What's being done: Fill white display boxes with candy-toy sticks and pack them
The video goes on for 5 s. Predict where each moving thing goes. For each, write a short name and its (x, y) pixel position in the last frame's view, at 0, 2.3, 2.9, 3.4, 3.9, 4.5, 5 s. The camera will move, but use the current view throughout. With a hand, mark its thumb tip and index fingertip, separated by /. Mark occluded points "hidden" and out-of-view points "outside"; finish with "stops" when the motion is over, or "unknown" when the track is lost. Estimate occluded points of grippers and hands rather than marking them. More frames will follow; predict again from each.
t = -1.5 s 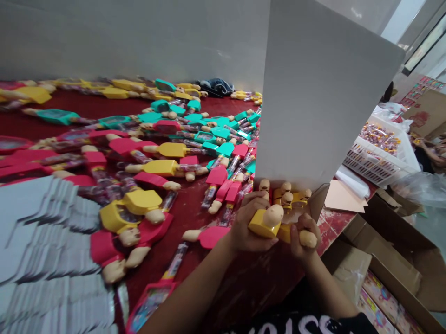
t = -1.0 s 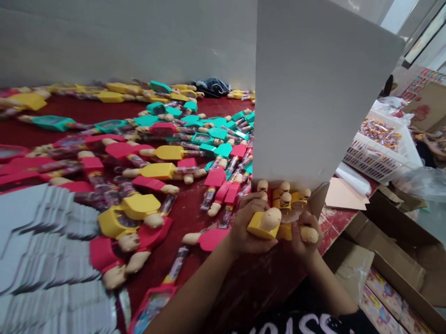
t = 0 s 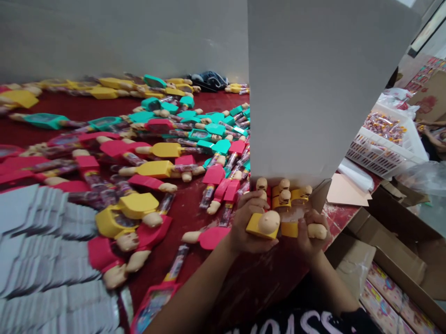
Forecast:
yellow candy-toy stick: (263, 225) (291, 300) (323, 215) (304, 215) (299, 206) (303, 213) (299, 207)
yellow candy-toy stick: (291, 229) (283, 217) stops
left hand: (279, 240)/(265, 218) outside/(306, 270) (287, 212)/(290, 203) (286, 211)/(287, 200) stops
right hand: (301, 218)/(305, 227) outside/(285, 264) (336, 206)/(345, 207) (312, 209)/(316, 210) (305, 198)/(310, 195) (311, 204)/(315, 200) (309, 196)/(312, 199)

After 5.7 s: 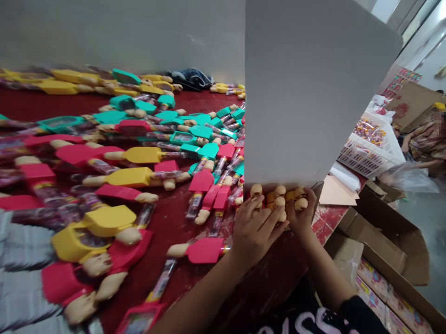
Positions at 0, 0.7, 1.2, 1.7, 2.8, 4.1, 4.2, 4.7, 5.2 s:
white display box with upright lid: (295, 126) (295, 126) (295, 126) (295, 126) (295, 126) (295, 126) (295, 126) (295, 126) (289, 148)
yellow candy-toy stick: (109, 219) (109, 219) (109, 219) (113, 218) (332, 240) (304, 207) (295, 211) (293, 211) (292, 219)
left hand: (284, 218)/(283, 207) (286, 221)/(284, 207) (281, 224)/(275, 203) (165, 224)/(148, 222) (293, 208)/(300, 188) (287, 209)/(301, 191) (283, 210)/(298, 190) (288, 214)/(301, 198) (266, 215)/(257, 190)
right hand: (295, 199)/(304, 190) (294, 198)/(306, 190) (290, 201)/(305, 188) (315, 228)/(329, 216) (338, 221)/(338, 224) (298, 203)/(300, 200) (290, 205)/(294, 197) (285, 212)/(300, 185) (308, 214)/(301, 187)

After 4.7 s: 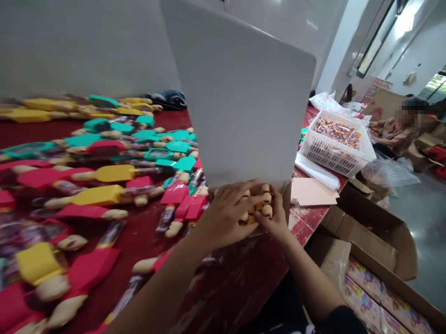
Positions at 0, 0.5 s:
white display box with upright lid: (244, 135) (248, 153)
left hand: (252, 216)/(263, 198) (234, 220)/(226, 197)
right hand: (252, 215)/(269, 187) (276, 214)/(272, 190)

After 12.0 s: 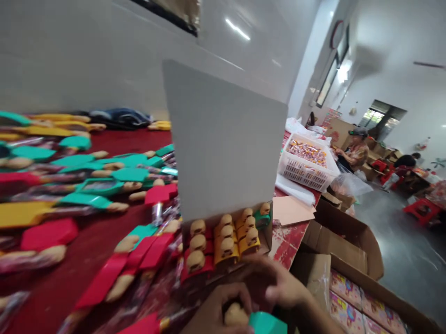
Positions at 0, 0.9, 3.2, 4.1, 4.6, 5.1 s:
white display box with upright lid: (226, 178) (234, 170) (239, 182) stops
green candy-toy stick: (266, 324) (273, 237) (263, 226) (263, 226) hidden hidden
green candy-toy stick: (142, 234) (142, 234) hidden hidden (305, 246) (275, 251)
left hand: (251, 328)/(244, 313) (205, 265)/(179, 236) unknown
right hand: (270, 288)/(249, 264) (277, 230)/(281, 229) (317, 240)/(314, 233) unknown

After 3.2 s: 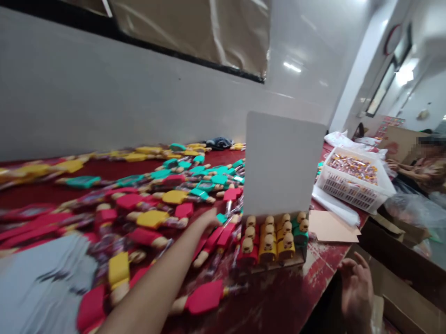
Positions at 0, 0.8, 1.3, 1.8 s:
green candy-toy stick: hidden hidden (343, 268) (310, 262)

